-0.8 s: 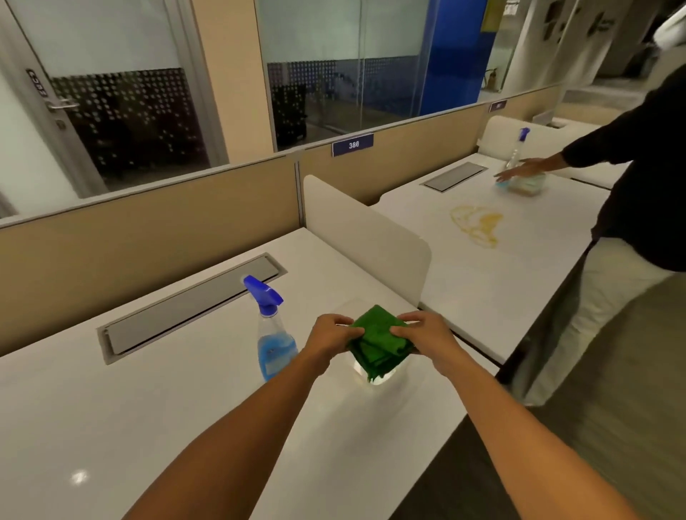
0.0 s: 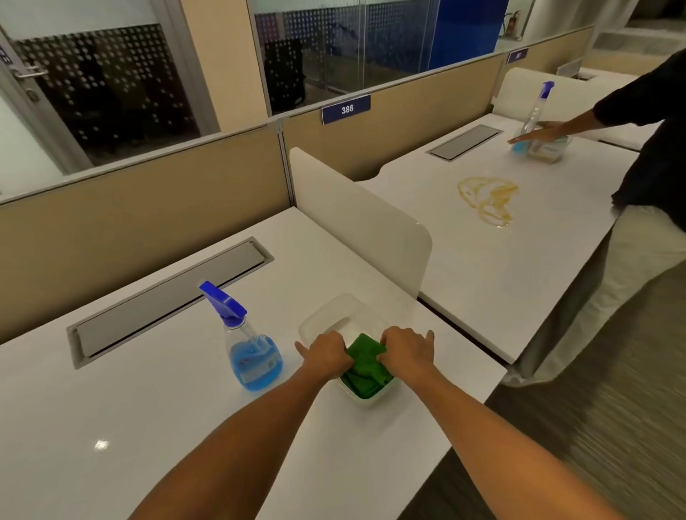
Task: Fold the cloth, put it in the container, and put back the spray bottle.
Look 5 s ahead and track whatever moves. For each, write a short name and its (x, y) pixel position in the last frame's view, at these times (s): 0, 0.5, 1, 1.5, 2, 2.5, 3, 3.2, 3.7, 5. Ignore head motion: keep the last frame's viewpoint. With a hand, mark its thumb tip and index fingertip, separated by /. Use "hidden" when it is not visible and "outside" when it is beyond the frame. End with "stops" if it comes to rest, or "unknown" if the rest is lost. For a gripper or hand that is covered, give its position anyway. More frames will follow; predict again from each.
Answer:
green cloth: (367, 367) (363, 374) (347, 382) stops
blue spray bottle: (248, 343) (248, 343) (248, 343) (248, 343) (249, 341) (254, 313) (300, 293) (302, 294) (315, 319) (311, 331)
left hand: (348, 360)/(344, 356) (349, 358)/(346, 345) (353, 381)/(314, 369) (337, 395)/(315, 380) (331, 393)/(309, 380) (327, 390)/(306, 377) (326, 391)/(304, 378) (325, 391)/(305, 379) (326, 391)/(305, 378) (284, 382)/(260, 373)
right hand: (382, 353)/(386, 349) (387, 356)/(385, 353) (326, 334)/(328, 318) (240, 334)/(241, 294) (230, 347)/(234, 320) (246, 308)/(244, 291) (294, 285)/(289, 267) (297, 285)/(292, 266) (306, 318)/(303, 298) (310, 336)/(331, 328)

